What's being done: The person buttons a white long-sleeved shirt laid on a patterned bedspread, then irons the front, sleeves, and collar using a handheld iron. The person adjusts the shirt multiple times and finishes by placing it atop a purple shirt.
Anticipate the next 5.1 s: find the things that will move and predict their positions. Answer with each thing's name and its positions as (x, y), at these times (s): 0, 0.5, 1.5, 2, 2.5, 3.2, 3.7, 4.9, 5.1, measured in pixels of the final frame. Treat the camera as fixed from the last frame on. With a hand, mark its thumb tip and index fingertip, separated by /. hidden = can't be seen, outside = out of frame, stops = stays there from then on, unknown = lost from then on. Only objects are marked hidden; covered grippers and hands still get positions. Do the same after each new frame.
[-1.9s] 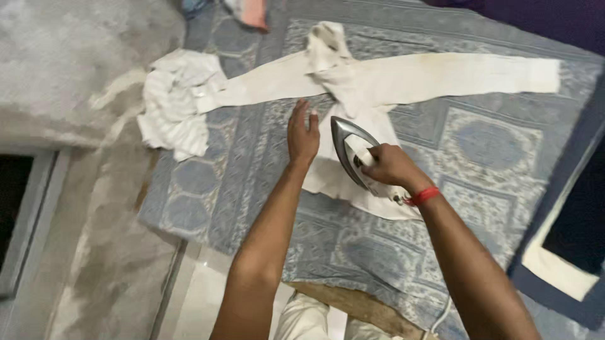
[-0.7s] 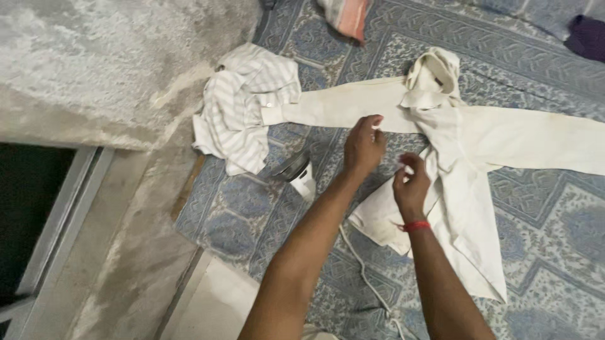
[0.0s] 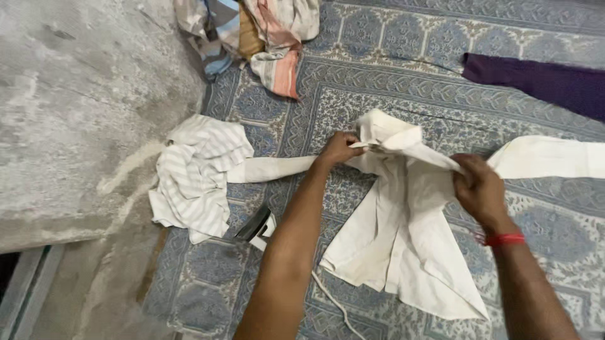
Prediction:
white long-sleeved shirt: (402, 208) outside outside outside outside outside outside outside outside
purple long-sleeved shirt: (558, 83) (558, 83) (558, 83) (558, 83) (558, 83) (558, 83) (558, 83) outside outside
left hand: (365, 148)/(360, 144) (524, 192)/(518, 169) outside outside outside outside outside/(602, 249) outside outside
right hand: (458, 173)/(454, 158) outside unknown

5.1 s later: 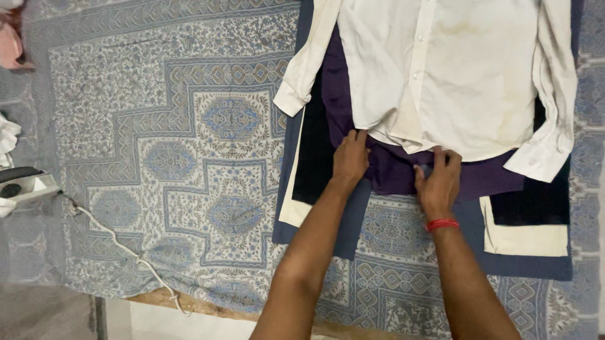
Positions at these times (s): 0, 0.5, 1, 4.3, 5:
white long-sleeved shirt: (425, 52) (425, 52) (425, 58) (471, 15) (459, 18)
purple long-sleeved shirt: (395, 170) (379, 167) outside stops
left hand: (369, 149)/(364, 128) (290, 176)/(290, 168) (349, 113)/(337, 108) outside (314, 55)/(309, 56)
right hand: (416, 169)/(435, 148) (402, 210)/(398, 198) (488, 150)/(508, 137) outside outside

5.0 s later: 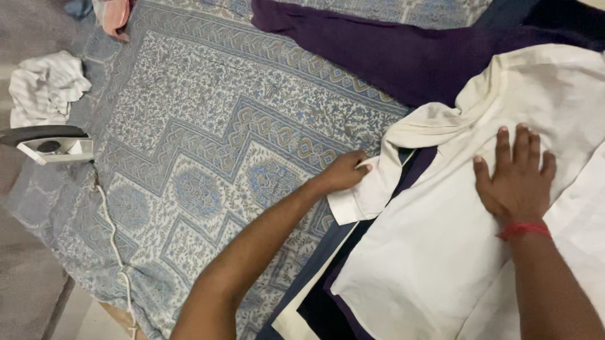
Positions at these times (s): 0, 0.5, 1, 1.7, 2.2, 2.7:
white long-sleeved shirt: (529, 236) (535, 177) (552, 206) stops
left hand: (368, 168)/(364, 162) outside (410, 135)/(402, 139) outside outside outside
right hand: (478, 156)/(506, 125) (476, 140)/(500, 111) (507, 128)/(535, 105) outside outside outside

